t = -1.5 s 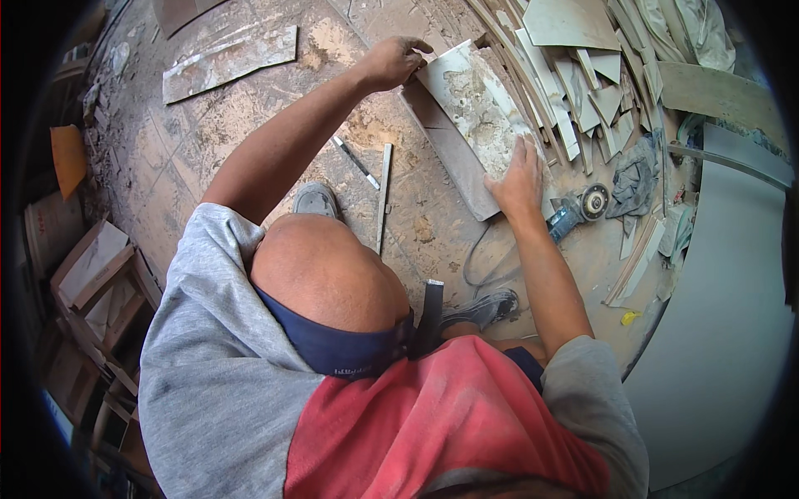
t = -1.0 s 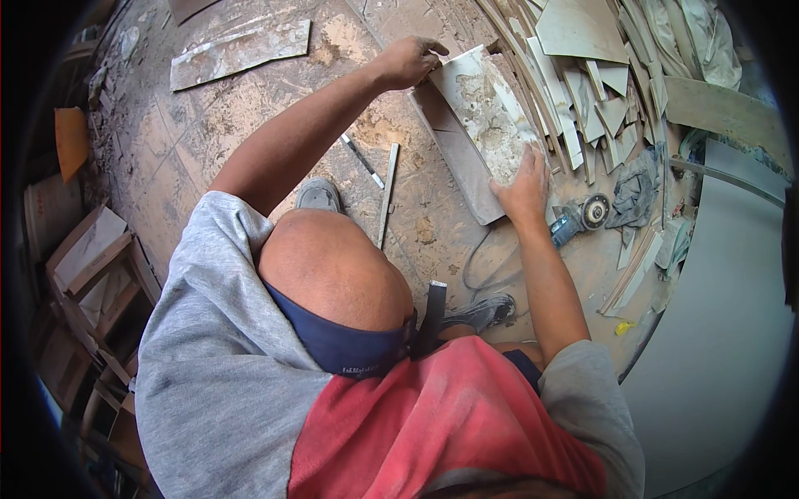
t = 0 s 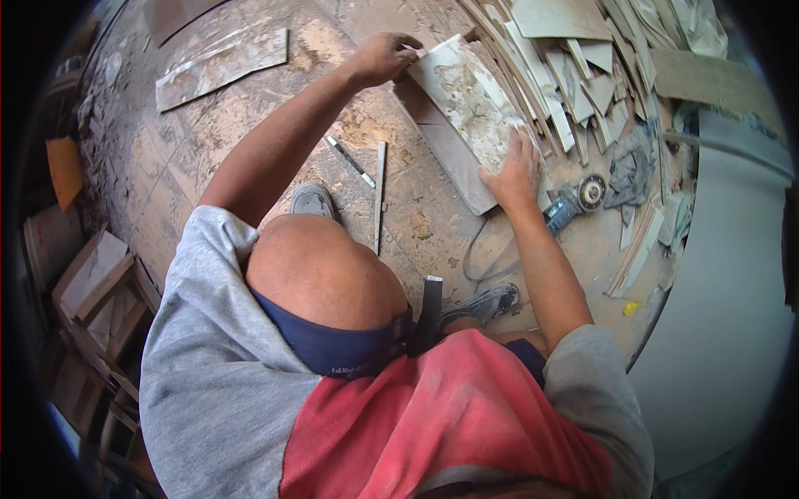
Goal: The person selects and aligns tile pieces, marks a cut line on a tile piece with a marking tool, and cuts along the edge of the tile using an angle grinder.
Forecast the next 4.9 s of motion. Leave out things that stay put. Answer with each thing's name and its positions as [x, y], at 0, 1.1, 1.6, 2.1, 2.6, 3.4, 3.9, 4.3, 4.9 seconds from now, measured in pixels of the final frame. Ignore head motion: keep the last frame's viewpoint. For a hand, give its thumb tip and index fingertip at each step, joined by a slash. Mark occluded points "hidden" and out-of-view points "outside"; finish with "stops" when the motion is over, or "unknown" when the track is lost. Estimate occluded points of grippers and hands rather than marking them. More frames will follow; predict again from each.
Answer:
stained white rectangular tile piece: [469, 109] [478, 128] [474, 120] [479, 121] [487, 135] [484, 125] stops
black and white marker pen: [351, 162] [351, 162] [351, 162] [351, 162] [351, 162] [353, 166] [422, 165] [449, 140] [445, 134]
left hand: [415, 57]/[419, 51] [410, 58]/[415, 47] [400, 76]/[421, 54] [402, 73]/[422, 59] [400, 81]/[415, 66] [337, 163]/[343, 154] [395, 162]/[399, 151] [421, 138]/[423, 128] [412, 127]/[412, 121]
right hand: [486, 170]/[516, 127] [505, 203]/[530, 164] [506, 205]/[531, 164] [505, 203]/[529, 163] [514, 198]/[540, 162] [586, 225]/[589, 212] [490, 183]/[492, 164] [465, 157]/[469, 152] [481, 157]/[489, 156]

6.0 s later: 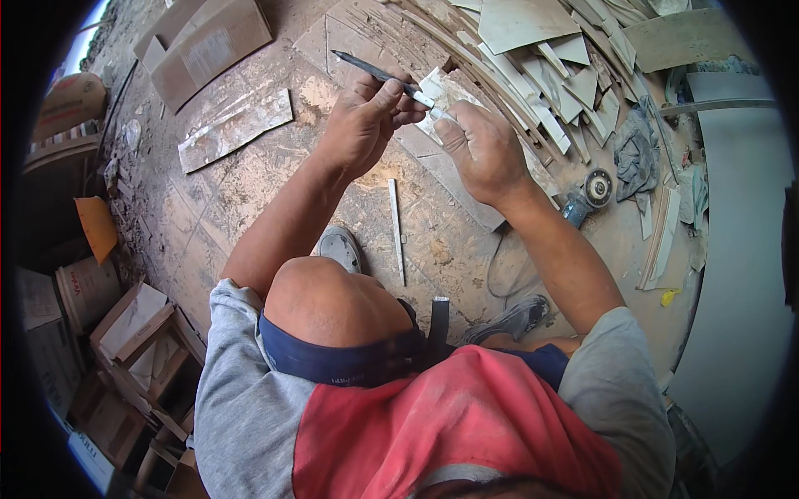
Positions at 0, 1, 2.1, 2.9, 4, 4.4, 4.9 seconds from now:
black and white marker pen: [386, 79] [421, 117] [475, 93] [478, 118] [456, 89] [454, 88] [477, 107]
left hand: [396, 83]/[407, 76] [446, 135]/[448, 124] [410, 98]/[414, 71] [383, 114]/[394, 89] [433, 148]/[446, 129] stops
right hand: [441, 124]/[453, 123] [449, 140]/[454, 144] [483, 104]/[485, 96] [477, 132]/[491, 125] [472, 100]/[465, 86] [470, 96]/[462, 85] [500, 119]/[489, 106]

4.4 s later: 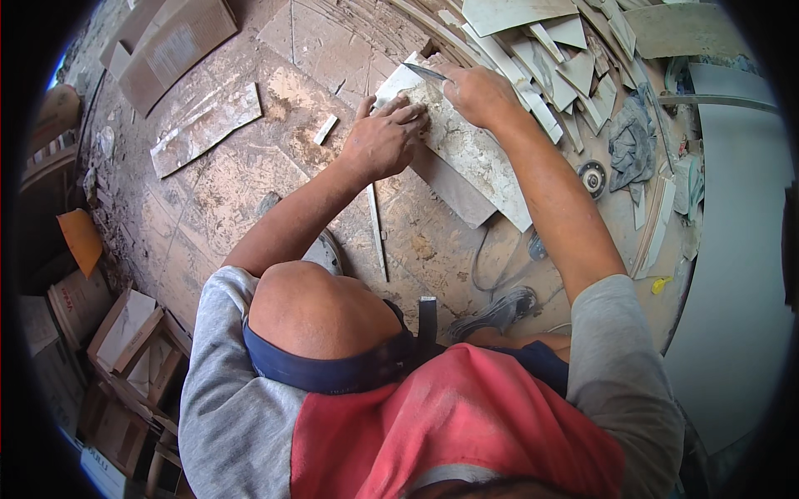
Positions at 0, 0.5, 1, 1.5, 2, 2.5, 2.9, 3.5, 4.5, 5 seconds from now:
stained white rectangular tile piece: [461, 143] [461, 143] [461, 143] [461, 143] [461, 143] [461, 143] [461, 143] [461, 143] [461, 143] [473, 154]
black and white marker pen: [434, 75] [460, 95] [534, 169] [572, 198] [506, 146] [276, 69] [486, 111] [485, 150] [574, 250] [575, 257]
left hand: [408, 142]/[425, 118] [407, 144]/[425, 117] [405, 149]/[424, 117] [403, 148]/[421, 116] [478, 157]/[492, 145] [330, 74]/[365, 81] [442, 130]/[452, 118] [460, 158]/[467, 134] [375, 90]/[368, 63] [379, 91]/[372, 69]
right hand: [453, 84]/[444, 70] [486, 109]/[474, 94] [553, 183]/[542, 162] [584, 222]/[576, 204] [529, 179]/[522, 177] [453, 179]/[459, 193] [508, 120]/[501, 89] [489, 176]/[491, 122] [580, 262]/[585, 258] [529, 221]/[526, 208]

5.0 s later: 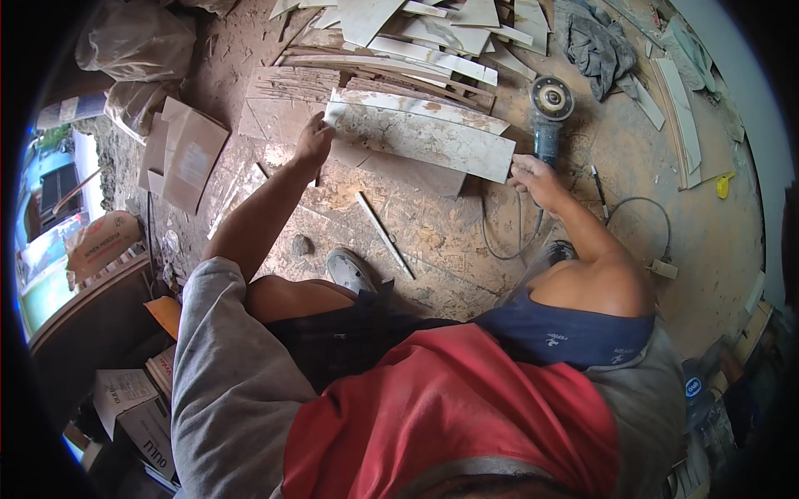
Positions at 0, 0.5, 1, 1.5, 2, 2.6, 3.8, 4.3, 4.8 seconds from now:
stained white rectangular tile piece: [421, 137] [397, 198] [373, 215] stops
blue angle grinder: [546, 135] [546, 135] [546, 135] [546, 135] [547, 139] [565, 139] [494, 148] [466, 150] [405, 142]
left hand: [331, 129]/[325, 115] [317, 188]/[322, 180] [313, 207]/[314, 194] [309, 218]/[303, 200] [270, 208]/[266, 188] [551, 246]/[499, 221] [538, 220]/[494, 199] [545, 227]/[509, 174] [522, 210]/[480, 170]
right hand: [515, 171]/[512, 160] [511, 219]/[501, 203] [462, 243]/[464, 242] [511, 227]/[523, 231] [532, 156]/[558, 151] [566, 157]/[515, 159] [485, 80]/[510, 105] [480, 160]/[465, 155] [420, 195]/[402, 159]

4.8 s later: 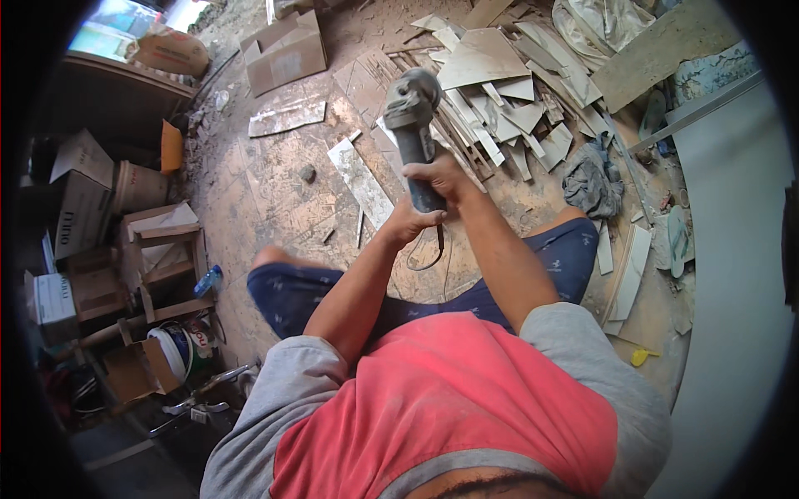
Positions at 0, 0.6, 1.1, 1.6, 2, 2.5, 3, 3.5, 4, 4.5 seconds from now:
blue angle grinder: [416, 140] [399, 126] stops
left hand: [448, 215]/[443, 188] [406, 182]/[397, 162] [415, 175]/[405, 154] stops
right hand: [404, 170]/[410, 153] [399, 152]/[418, 131] [405, 140]/[412, 123] stops

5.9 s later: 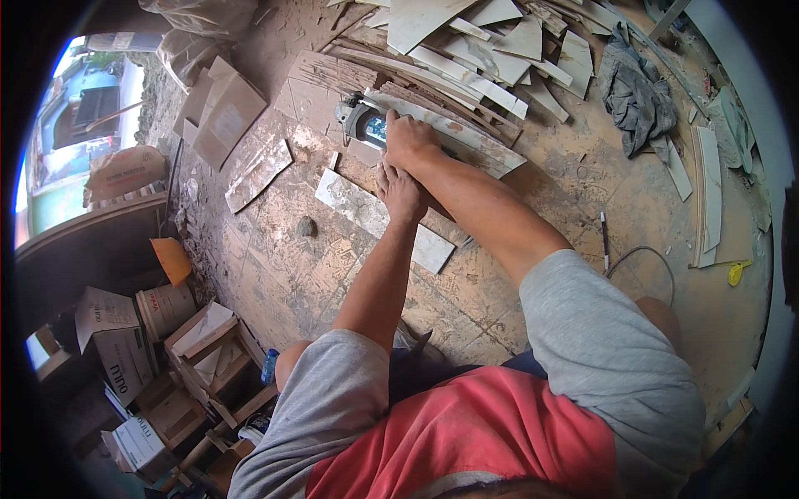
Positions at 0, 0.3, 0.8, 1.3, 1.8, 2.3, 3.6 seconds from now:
blue angle grinder: [375, 127] [377, 128] [380, 130] [383, 130] [386, 133] hidden [404, 141]

